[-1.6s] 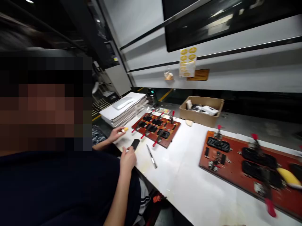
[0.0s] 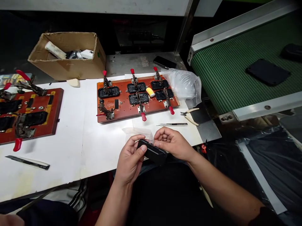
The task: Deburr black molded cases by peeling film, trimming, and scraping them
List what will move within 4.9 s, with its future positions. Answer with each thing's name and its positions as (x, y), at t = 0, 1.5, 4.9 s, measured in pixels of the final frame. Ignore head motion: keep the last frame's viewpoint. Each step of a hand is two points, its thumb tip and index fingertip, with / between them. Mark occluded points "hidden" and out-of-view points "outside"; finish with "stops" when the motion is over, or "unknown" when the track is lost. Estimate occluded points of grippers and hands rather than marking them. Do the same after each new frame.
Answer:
black molded case: (153, 152) (148, 137) hidden
small clear plastic bag: (139, 134) (140, 142) hidden
left hand: (146, 145)/(144, 137) (143, 145)/(134, 134) unknown
right hand: (154, 144)/(156, 139) (151, 157)/(146, 152) unknown

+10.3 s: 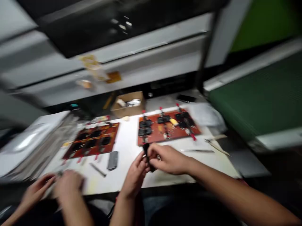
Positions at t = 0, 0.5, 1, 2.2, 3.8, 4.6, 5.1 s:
black ribbed molded case: (149, 157) (175, 172) (164, 165) hidden (105, 81) (173, 173) (174, 172)
cream-handled nippers: (217, 143) (214, 139) (191, 160) (169, 165) (220, 144) stops
slim metal utility knife: (198, 151) (198, 151) (198, 151) (198, 151) (187, 157) (186, 186) (185, 189)
left hand: (145, 159)/(148, 150) (180, 169)/(174, 155) (164, 170)/(160, 151) unknown
right hand: (154, 161)/(151, 157) (218, 145)/(211, 136) (193, 167)/(183, 154) (166, 171)/(171, 172) (188, 156)/(185, 155) (188, 179)/(179, 171) (184, 178)/(177, 172)

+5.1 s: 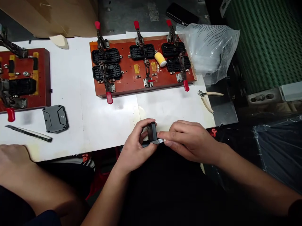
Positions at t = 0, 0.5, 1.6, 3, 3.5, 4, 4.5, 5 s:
black ribbed molded case: (152, 132) (152, 133) (164, 138) (155, 123) (158, 127) (165, 132) (164, 137) (147, 124)
slim metal utility knife: (159, 141) (161, 139) (193, 109) (168, 129) (170, 129) (178, 124) (186, 105) (179, 103)
left hand: (159, 141)/(154, 122) (159, 142)/(154, 123) (167, 145)/(166, 122) (160, 133)/(156, 112) (163, 136)/(161, 116) (169, 142)/(167, 121) (171, 146)/(169, 124) (155, 125)/(145, 115)
right hand: (167, 144)/(158, 137) (167, 143)/(158, 136) (173, 118)/(174, 120) (170, 133)/(160, 126) (172, 128)/(163, 122) (166, 127)/(174, 129) (171, 112)/(175, 113) (178, 110)/(174, 102)

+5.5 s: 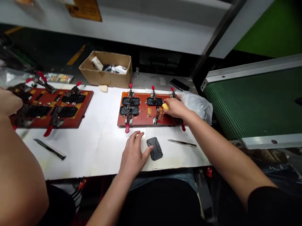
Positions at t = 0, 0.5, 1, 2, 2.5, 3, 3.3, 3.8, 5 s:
yellow and white sponge: (165, 107) (162, 148) (162, 145) (161, 143) (160, 149) (167, 157) (168, 156) (164, 147) (164, 151)
left hand: (153, 147)/(147, 134) (159, 158)/(156, 138) (159, 157)/(155, 137) (158, 156)/(156, 138) (157, 156)/(155, 138) (159, 157)/(156, 138) stops
right hand: (165, 110)/(165, 104) (160, 149)/(159, 142) (163, 147)/(156, 140) (161, 142)/(158, 140) (163, 150)/(158, 148) (165, 154)/(160, 152) (165, 155)/(162, 152) (165, 148)/(161, 147) (162, 150)/(161, 148)

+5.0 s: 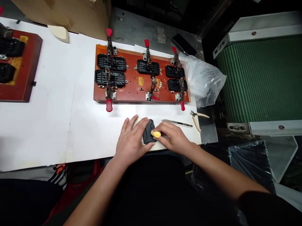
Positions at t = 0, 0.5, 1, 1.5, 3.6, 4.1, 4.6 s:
black ribbed molded case: (149, 132) (148, 133) (150, 132) (153, 133) (133, 177) (145, 165) (153, 164)
yellow and white sponge: (156, 134) (168, 69) (168, 77) stops
orange air blow gun: (198, 148) (198, 148) (195, 144) (192, 142) hidden hidden outside
left hand: (151, 141)/(149, 120) (149, 141)/(148, 121) (148, 138)/(148, 118) (157, 141)/(152, 118) unknown
right hand: (154, 133)/(153, 131) (166, 75)/(170, 64) (187, 121)/(181, 123) (194, 145)/(194, 141) unknown

